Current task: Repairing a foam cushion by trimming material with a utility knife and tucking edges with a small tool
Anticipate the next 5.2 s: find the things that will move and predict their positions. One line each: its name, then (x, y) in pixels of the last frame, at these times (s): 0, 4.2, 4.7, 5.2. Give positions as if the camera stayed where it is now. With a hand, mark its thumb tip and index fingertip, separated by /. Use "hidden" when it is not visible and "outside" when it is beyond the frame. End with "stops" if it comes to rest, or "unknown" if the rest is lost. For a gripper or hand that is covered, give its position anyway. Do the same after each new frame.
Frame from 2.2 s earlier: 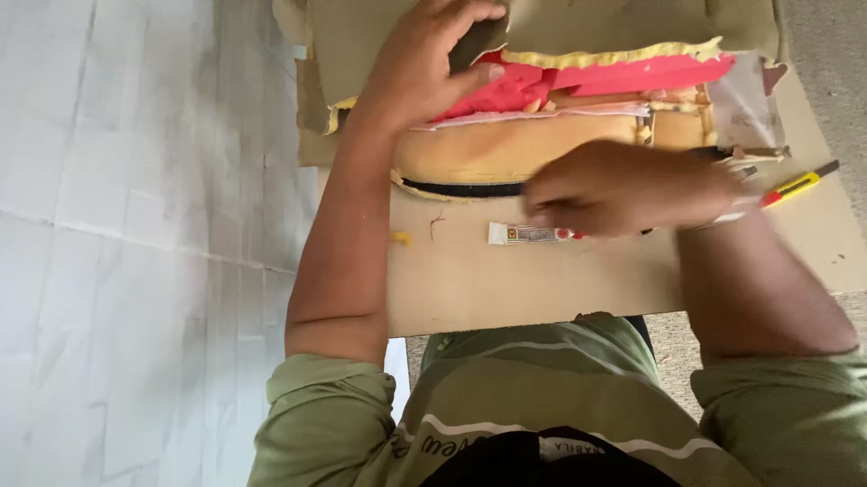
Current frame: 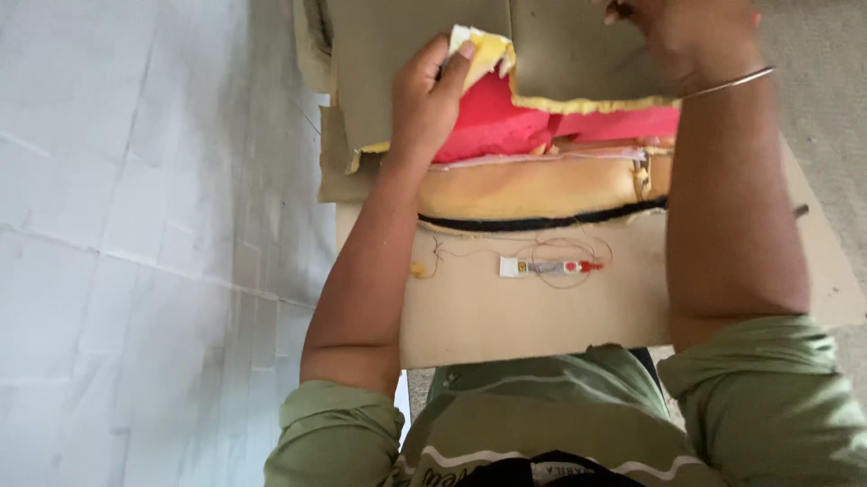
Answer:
small craft knife with pale yellow handle: (629, 54) hidden hidden (541, 44)
left hand: (468, 47)/(456, 77) (509, 112)/(512, 99) stops

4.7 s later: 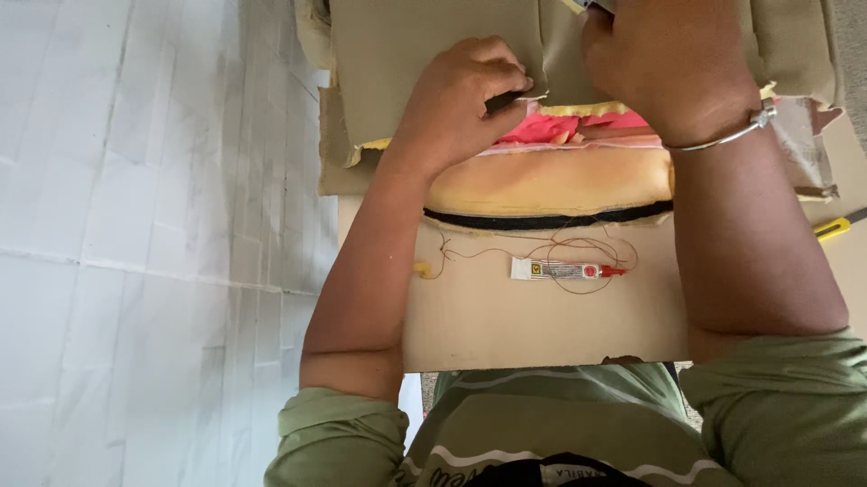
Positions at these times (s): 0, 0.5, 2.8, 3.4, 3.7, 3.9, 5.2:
foam cushion with olive cover and red lining: (562, 106) (562, 107) (535, 122) (538, 127) (538, 127) (536, 127) (572, 100)
small craft knife with pale yellow handle: hidden (566, 19) hidden hidden hidden hidden (639, 191)
left hand: (527, 103)/(527, 88) (528, 102)/(527, 92) (577, 202)/(578, 181) (586, 196)/(577, 186) (582, 186)/(576, 186) (582, 184)/(574, 185) (596, 172)/(589, 185)

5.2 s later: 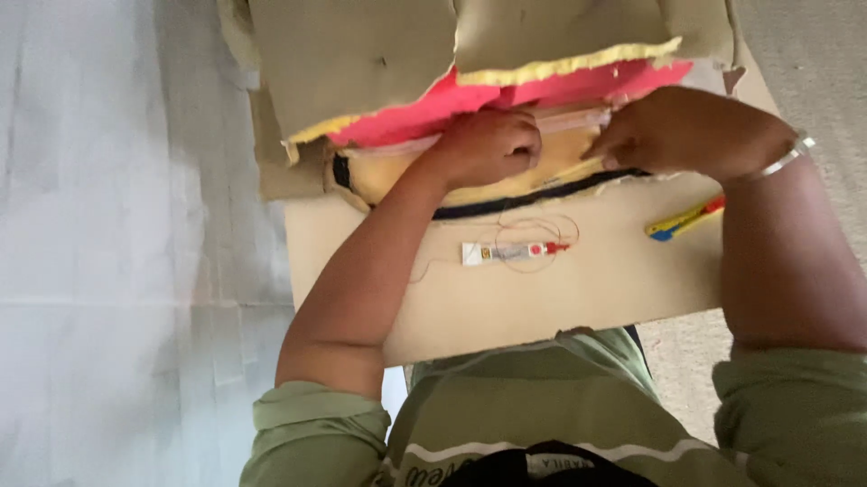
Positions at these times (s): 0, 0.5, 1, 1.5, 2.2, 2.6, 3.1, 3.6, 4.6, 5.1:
foam cushion with olive cover and red lining: (501, 89) (500, 96) (476, 122) (462, 128) (470, 125) (466, 129) stops
small craft knife with pale yellow handle: (576, 173) (592, 171) (502, 164) (464, 185) (489, 180) (528, 158) (516, 164) (480, 178) (470, 187) (471, 183)
left hand: (532, 158)/(528, 171) (524, 164)/(522, 169) (402, 193)/(408, 181) (405, 182)/(410, 183) (421, 172)/(419, 175) (438, 207)/(433, 204) (433, 193)/(435, 184) (430, 180)/(435, 186) (430, 175)/(434, 178) (431, 172)/(435, 173)
right hand: (608, 156)/(593, 161) (628, 165)/(611, 165) (537, 166)/(513, 152) (508, 181)/(487, 176) (539, 184)/(526, 180) (556, 153)/(544, 141) (546, 157)/(568, 167) (519, 171)/(495, 171) (529, 205)/(509, 188) (538, 200)/(522, 189)

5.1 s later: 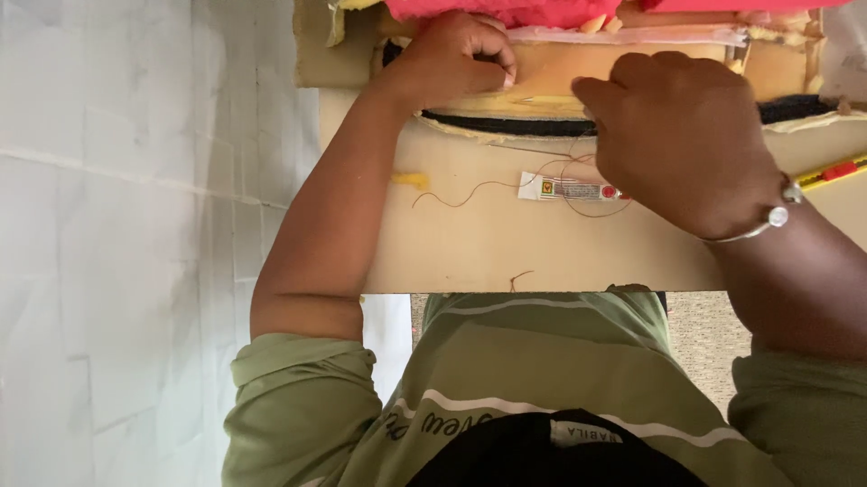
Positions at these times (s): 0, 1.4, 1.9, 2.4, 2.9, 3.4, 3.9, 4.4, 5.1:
small craft knife with pale yellow handle: (555, 100) (585, 97) (622, 98) (623, 98) (620, 99) (609, 91) (586, 96) (573, 94) (567, 98)
left hand: (506, 80)/(510, 82) (527, 82)/(525, 87) (530, 75)/(528, 79) (536, 94)/(530, 95) (531, 95)/(530, 96) (504, 99)/(513, 94) (484, 86)/(485, 95) (480, 103)/(488, 100) (489, 94)/(490, 96)
right hand: (635, 133)/(618, 117) (665, 108)/(658, 118) (685, 108)/(688, 130) (683, 92)/(677, 110) (676, 92)/(685, 120) (686, 91)/(676, 116) (650, 97)/(618, 91) (637, 98)/(606, 86) (636, 96)/(596, 90)

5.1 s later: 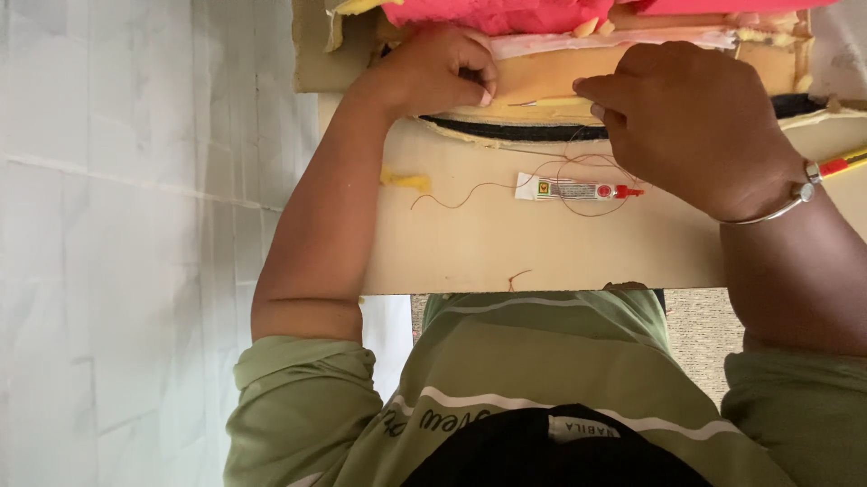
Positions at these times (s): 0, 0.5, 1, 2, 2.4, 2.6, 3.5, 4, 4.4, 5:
small craft knife with pale yellow handle: (558, 101) (550, 101) (533, 103) (554, 112) (554, 97) (551, 95) (567, 92) (554, 103) (574, 98) (564, 93)
left hand: (483, 98)/(483, 100) (488, 88)/(489, 85) (487, 82)/(488, 87) (475, 70)/(485, 72) (493, 62)/(491, 62) (494, 64)/(493, 66) (500, 96)/(497, 90) (511, 80)/(502, 84) (508, 76)/(493, 80) (515, 71)/(498, 79)
right hand: (625, 99)/(586, 94) (612, 99)/(575, 88) (604, 132)/(569, 99) (633, 148)/(619, 141) (626, 121)/(613, 119) (631, 131)/(613, 124) (643, 108)/(627, 119) (626, 133)/(602, 114) (641, 131)/(617, 98) (629, 107)/(615, 106)

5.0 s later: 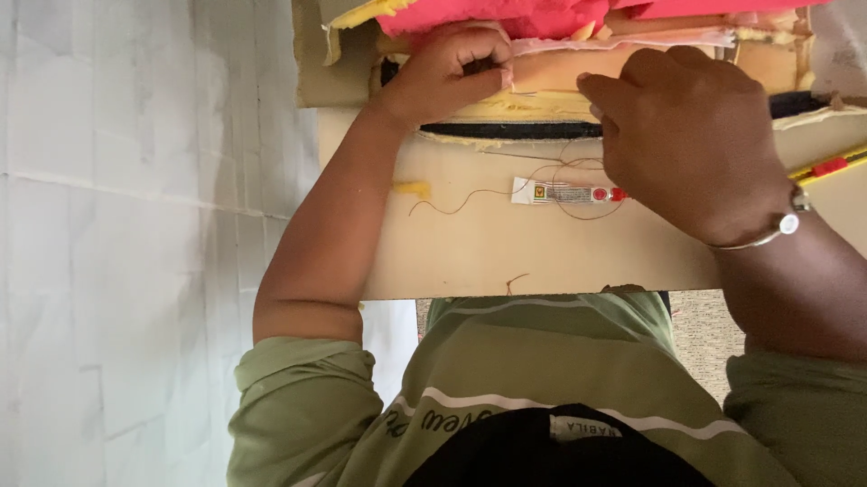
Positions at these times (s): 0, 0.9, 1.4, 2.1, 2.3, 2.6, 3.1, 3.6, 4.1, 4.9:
foam cushion with olive cover and red lining: (555, 39) (555, 39) (551, 38) (549, 39) (550, 35) (557, 31) (571, 20) (579, 14) (583, 2) (574, 15)
small craft knife with pale yellow handle: (561, 95) (563, 98) (572, 150) (531, 174) stops
left hand: (511, 74)/(494, 83) (510, 69)/(498, 78) (507, 66)/(496, 74) (509, 70)/(494, 74) (510, 69)/(498, 74) (507, 77)/(495, 78) (511, 96)/(501, 73) (530, 73)/(528, 88) (524, 70)/(524, 75) (515, 47)/(545, 53)
right hand: (625, 107)/(611, 106) (629, 104)/(606, 104) (623, 154)/(585, 150) (568, 147)/(526, 122) (567, 141)/(528, 121) (519, 96)/(554, 77) (543, 84)/(553, 87) (557, 81)/(563, 83) (543, 142)/(522, 121) (587, 91)/(551, 87)

